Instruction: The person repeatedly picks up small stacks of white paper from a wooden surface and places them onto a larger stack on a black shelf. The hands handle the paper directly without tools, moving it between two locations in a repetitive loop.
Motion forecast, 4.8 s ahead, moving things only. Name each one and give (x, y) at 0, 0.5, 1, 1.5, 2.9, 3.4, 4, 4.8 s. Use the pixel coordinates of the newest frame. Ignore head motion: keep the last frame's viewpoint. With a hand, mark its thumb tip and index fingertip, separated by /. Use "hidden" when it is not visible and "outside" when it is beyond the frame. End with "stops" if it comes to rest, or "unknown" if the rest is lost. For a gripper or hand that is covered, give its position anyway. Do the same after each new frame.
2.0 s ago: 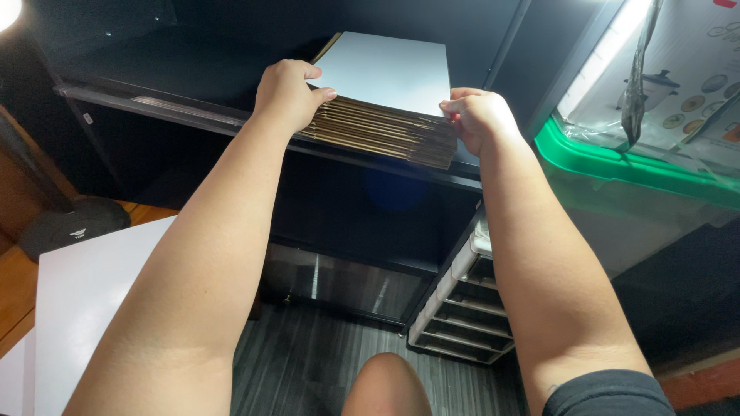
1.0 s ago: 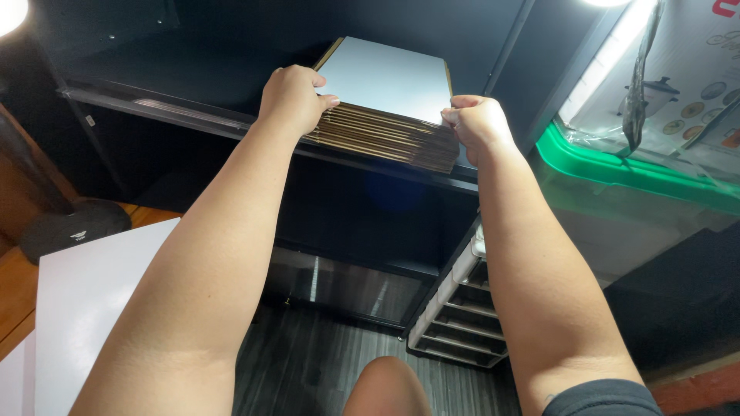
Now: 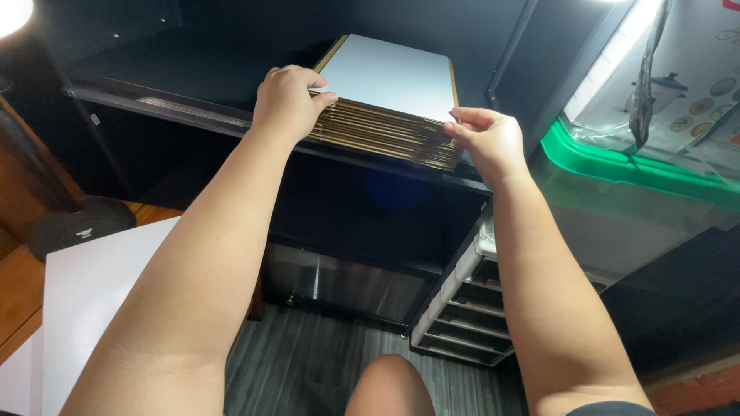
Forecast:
small stack of white paper: (388, 75) (388, 75) (392, 92) stops
left hand: (335, 95)/(323, 83) (327, 101)/(322, 82) (305, 110)/(292, 83) (135, 335)/(110, 317) (126, 398)/(34, 390) (130, 396)/(30, 386) stops
right hand: (444, 126)/(452, 112) (444, 125)/(448, 113) (457, 124)/(472, 107) (331, 222)/(326, 217) (185, 368)/(187, 324) stops

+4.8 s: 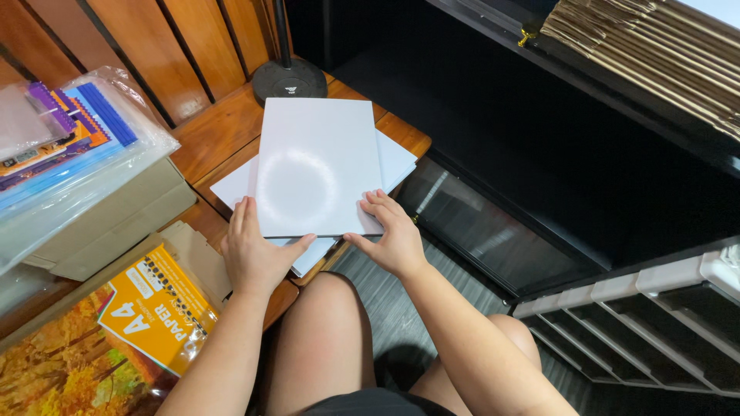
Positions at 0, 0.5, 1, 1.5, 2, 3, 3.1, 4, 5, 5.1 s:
left hand: (312, 241)/(251, 200) (310, 241)/(252, 199) (310, 233)/(258, 197) (308, 226)/(261, 201) (267, 191)/(242, 199) (276, 216)/(252, 205) (277, 216)/(254, 207) (289, 228)/(279, 218) (297, 227)/(277, 210) (302, 224)/(280, 207)
right hand: (346, 238)/(362, 203) (346, 239)/(362, 205) (345, 232)/(367, 206) (345, 221)/(378, 195) (375, 203)/(390, 190) (376, 206)/(382, 198) (379, 206)/(385, 197) (398, 200)/(402, 191) (397, 195)/(396, 191) (397, 197)/(396, 193)

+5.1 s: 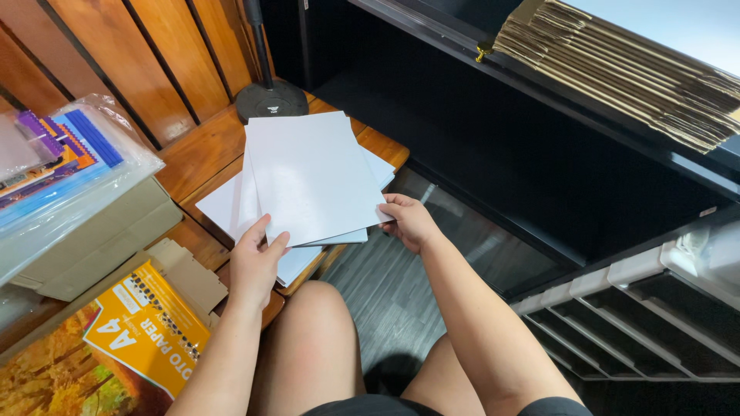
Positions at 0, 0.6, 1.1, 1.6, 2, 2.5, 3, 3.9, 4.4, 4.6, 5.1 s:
small stack of white paper: (313, 177) (314, 179) (327, 181) (427, 127) (618, 25) outside outside outside outside stops
left hand: (285, 234)/(265, 219) (291, 237)/(266, 212) (302, 262)/(268, 223) (367, 246)/(318, 167) (515, 118)/(487, 34) (615, 14)/outside (629, 0)/outside (617, 18)/outside (615, 18)/outside (615, 19)/outside (613, 19)/outside
right hand: (378, 205)/(376, 202) (379, 209)/(379, 192) (405, 222)/(394, 201) (556, 220)/(541, 176) (731, 145)/(738, 103) outside outside outside outside outside outside

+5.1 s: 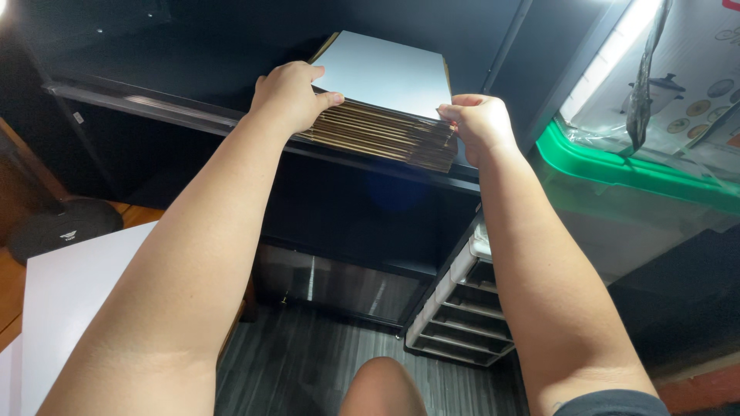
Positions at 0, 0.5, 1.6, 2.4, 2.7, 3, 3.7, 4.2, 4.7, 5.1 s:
small stack of white paper: (383, 72) (373, 98) stops
left hand: (342, 97)/(320, 69) (285, 116)/(284, 102) (100, 411)/(5, 407) (115, 408)/(3, 407) (116, 406)/(6, 405) (117, 405)/(7, 404) (119, 404)/(20, 398) (93, 398)/(10, 397) (124, 399)/(51, 387) (124, 396)/(53, 384)
right hand: (439, 107)/(448, 102) (430, 121)/(432, 110) (179, 375)/(177, 327) (170, 377)/(177, 331) (170, 376)/(181, 331) (167, 375)/(180, 332) (168, 374)/(185, 333) stops

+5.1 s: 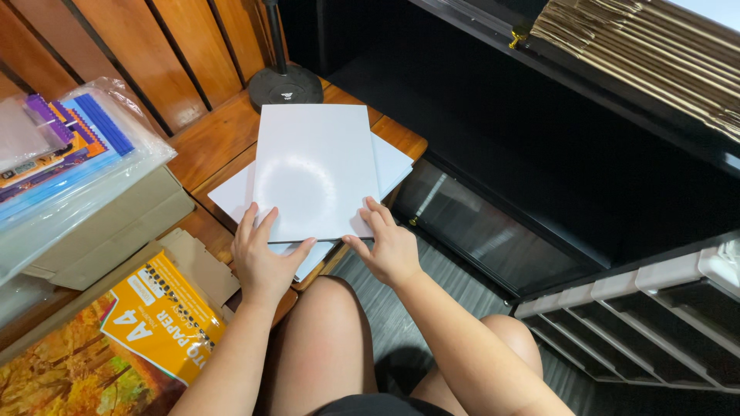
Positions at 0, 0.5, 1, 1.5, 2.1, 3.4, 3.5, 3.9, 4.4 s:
left hand: (312, 241)/(274, 210) (314, 240)/(278, 211) (315, 239)/(278, 213) (313, 242)/(281, 223) (311, 240)/(282, 227) (295, 237)/(244, 217) stops
right hand: (346, 239)/(364, 216) (345, 238)/(363, 218) (344, 239)/(363, 217) (337, 239)/(347, 210) (331, 240)/(332, 214) (331, 236)/(338, 210) (330, 235)/(337, 210) stops

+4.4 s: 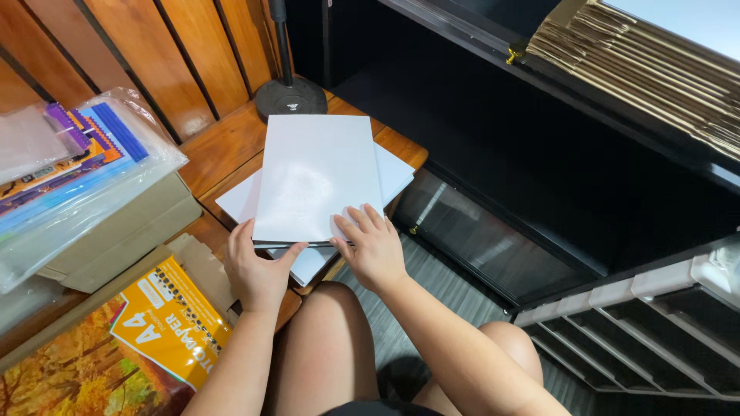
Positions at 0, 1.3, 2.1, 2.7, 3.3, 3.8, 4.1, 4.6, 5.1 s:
left hand: (304, 245)/(251, 221) (303, 248)/(251, 221) (303, 248)/(252, 221) (300, 245)/(252, 221) (300, 247)/(250, 223) (301, 246)/(251, 221) (302, 246)/(251, 220) (291, 234)/(264, 229) (274, 226)/(250, 210)
right hand: (333, 240)/(335, 219) (332, 244)/(332, 222) (331, 242)/(331, 221) (333, 239)/(332, 221) (319, 242)/(319, 224) (319, 241)/(318, 224) (320, 236)/(321, 224) (321, 226)/(327, 222) (375, 210)/(387, 198)

